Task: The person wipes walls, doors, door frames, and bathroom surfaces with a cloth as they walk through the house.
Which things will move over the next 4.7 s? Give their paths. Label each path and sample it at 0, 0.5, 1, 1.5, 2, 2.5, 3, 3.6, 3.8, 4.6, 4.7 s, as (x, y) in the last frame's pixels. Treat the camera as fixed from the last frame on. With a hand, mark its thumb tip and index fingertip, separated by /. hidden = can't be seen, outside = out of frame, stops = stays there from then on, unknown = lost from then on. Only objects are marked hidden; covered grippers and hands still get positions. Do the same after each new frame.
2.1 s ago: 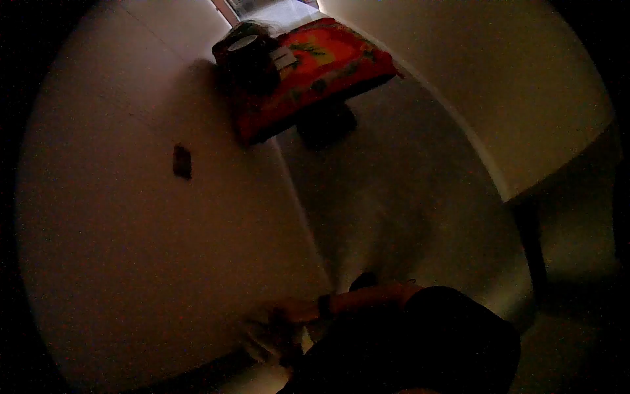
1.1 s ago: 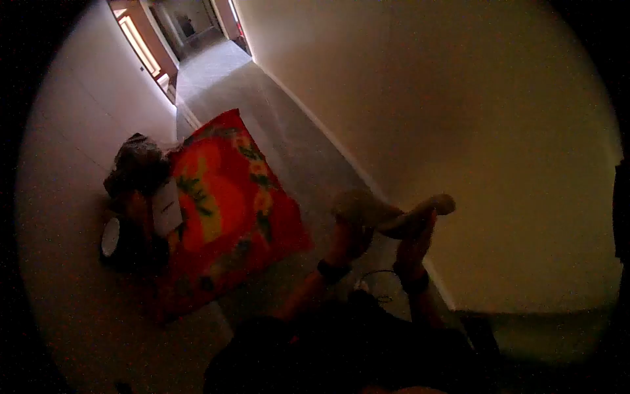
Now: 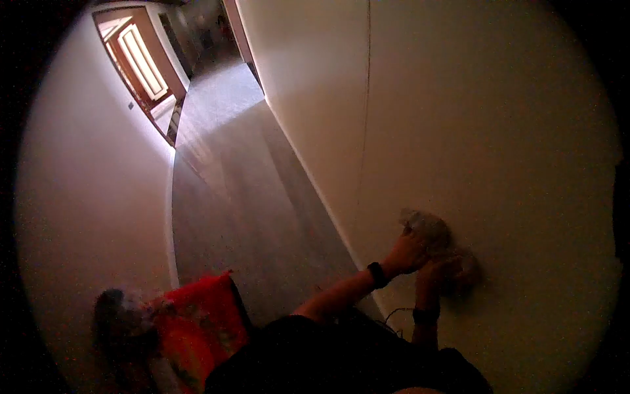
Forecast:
beige fluffy cleaning cloth: (441, 241) (420, 191) (386, 160) (353, 109) (324, 75) (310, 69) (260, 58) (220, 75) (211, 72) (176, 84) (173, 84)
left hand: (432, 253)/(437, 230) (403, 203)/(410, 193) (373, 166)/(379, 159) (352, 116)/(358, 104) (319, 83)/(323, 76) (306, 70)/(310, 64) (265, 65)/(263, 61) (219, 84)/(216, 81) (211, 77)/(207, 76) (175, 89)/(173, 89) (172, 87)/(170, 87)
right hand: (430, 258)/(456, 253) (412, 213)/(443, 207) (376, 178)/(397, 164) (346, 123)/(362, 109) (321, 84)/(326, 70) (310, 78)/(313, 67) (262, 53)/(262, 52) (231, 67)/(231, 65) (222, 65)/(220, 64) (181, 79)/(179, 78) (178, 81)/(177, 79)

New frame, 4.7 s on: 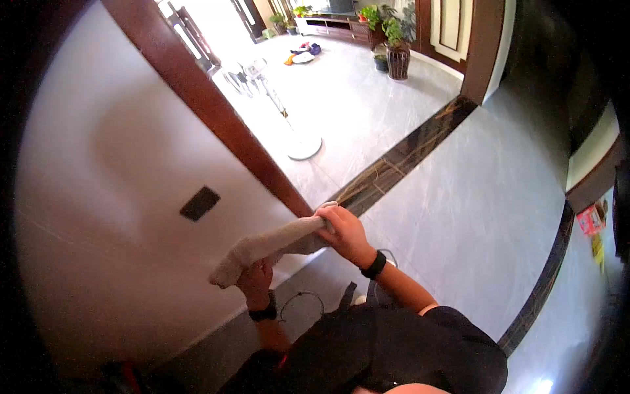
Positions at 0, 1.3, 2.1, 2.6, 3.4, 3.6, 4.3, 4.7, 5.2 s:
beige fluffy cleaning cloth: (272, 242) (266, 172) (268, 182) (191, 208) (209, 225) (202, 243) (256, 353) (419, 366) (538, 235)
left hand: (262, 251)/(252, 246) (269, 195)/(261, 196) (273, 188)/(257, 182) (197, 221)/(186, 210) (211, 240)/(203, 234) (211, 260)/(204, 256) (272, 331)/(261, 333) (424, 339)/(416, 342) (545, 211)/(547, 217)
right hand: (317, 230)/(317, 213) (273, 172)/(258, 164) (268, 173)/(259, 165) (197, 188)/(194, 163) (216, 231)/(207, 218) (211, 237)/(200, 227) (259, 312)/(249, 313) (415, 335)/(404, 347) (493, 210)/(490, 221)

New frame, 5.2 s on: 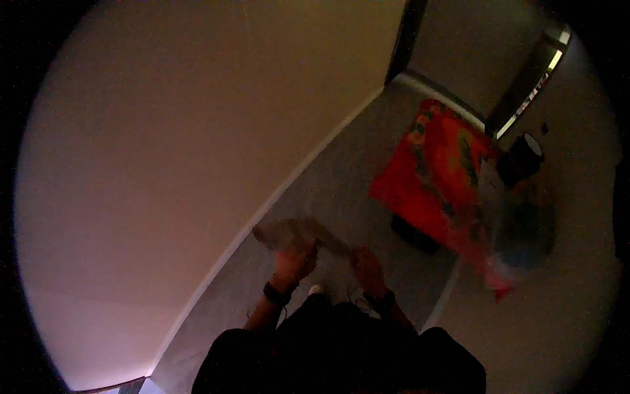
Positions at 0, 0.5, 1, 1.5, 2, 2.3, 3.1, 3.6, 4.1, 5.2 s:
beige fluffy cleaning cloth: (303, 233) (315, 47) (301, 22) (314, 21) (344, 42) (354, 44) (412, 24) (453, 33) (472, 41) (487, 53)
left hand: (307, 247)/(308, 237) (291, 56)/(289, 52) (307, 29)/(293, 23) (318, 28)/(307, 24) (346, 46)/(339, 40) (355, 48)/(349, 42) (403, 30)/(403, 25) (451, 36)/(450, 36) (465, 45)/(465, 42) (486, 58)/(485, 57)
right hand: (351, 263)/(352, 253) (343, 52)/(342, 53) (311, 24)/(310, 23) (322, 18)/(319, 18) (349, 43)/(346, 40) (362, 47)/(358, 43) (421, 22)/(421, 20) (459, 36)/(460, 33) (477, 43)/(481, 41) (493, 55)/(493, 53)

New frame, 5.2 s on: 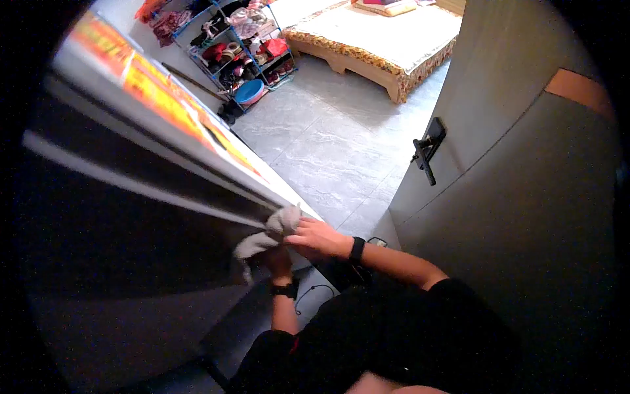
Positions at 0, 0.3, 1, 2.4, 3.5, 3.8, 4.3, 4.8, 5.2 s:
beige fluffy cleaning cloth: (268, 236) (344, 184) (446, 106) (396, 117) (358, 197) (369, 183) (356, 201) (353, 206) (348, 206)
gray door with black handle: (502, 177) (502, 177) (539, 250) (436, 208) (361, 263) stops
left hand: (285, 240)/(277, 233) (337, 202)/(332, 191) (450, 111)/(458, 111) (402, 114)/(406, 118) (370, 206)/(361, 215) (348, 217)/(346, 221) (345, 228)/(343, 231) (339, 237)/(336, 239) (337, 242)/(335, 244)
right hand: (301, 243)/(289, 235) (352, 199)/(350, 189) (423, 119)/(428, 106) (385, 108)/(375, 120) (364, 183)/(363, 185) (373, 168)/(364, 167) (366, 181)/(359, 184) (362, 184)/(354, 187) (355, 182)/(348, 183)

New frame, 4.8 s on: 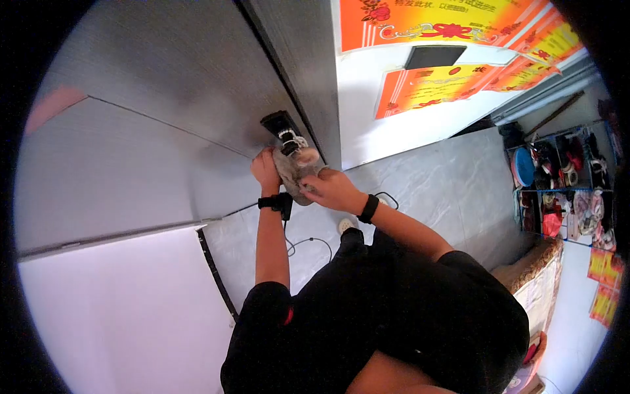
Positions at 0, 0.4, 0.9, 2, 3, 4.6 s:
beige fluffy cleaning cloth: (291, 175) (295, 170) (299, 174) (411, 77) (496, 85) (542, 73)
left hand: (268, 149)/(274, 147) (265, 146)/(271, 145) (256, 155)/(253, 148) (395, 77)/(384, 67) (480, 94)/(480, 86) (527, 93)/(530, 91)
right hand: (307, 194)/(306, 183) (311, 187)/(311, 177) (332, 205)/(331, 192) (419, 96)/(407, 82) (503, 99)/(512, 84) (561, 69)/(554, 51)

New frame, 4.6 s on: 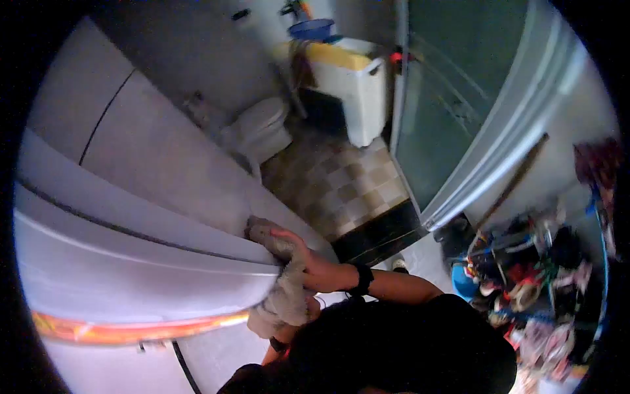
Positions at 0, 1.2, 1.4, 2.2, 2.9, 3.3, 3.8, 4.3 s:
beige fluffy cleaning cloth: (283, 281) (309, 291) (294, 291) (255, 287) (286, 180) (292, 175) (274, 203) (241, 292)
left hand: (296, 299)/(300, 295) (328, 302)/(312, 297) (318, 286)/(298, 285) (278, 279)/(262, 291) (317, 241)/(301, 244) (325, 230)/(309, 228) (304, 231)/(282, 237) (270, 287)/(261, 325)
right hand: (283, 282)/(273, 230) (304, 264)/(286, 263) (285, 268)/(255, 270) (261, 277)/(236, 273) (278, 153)/(257, 142) (286, 149)/(270, 128) (263, 189)/(237, 161) (259, 287)/(224, 286)

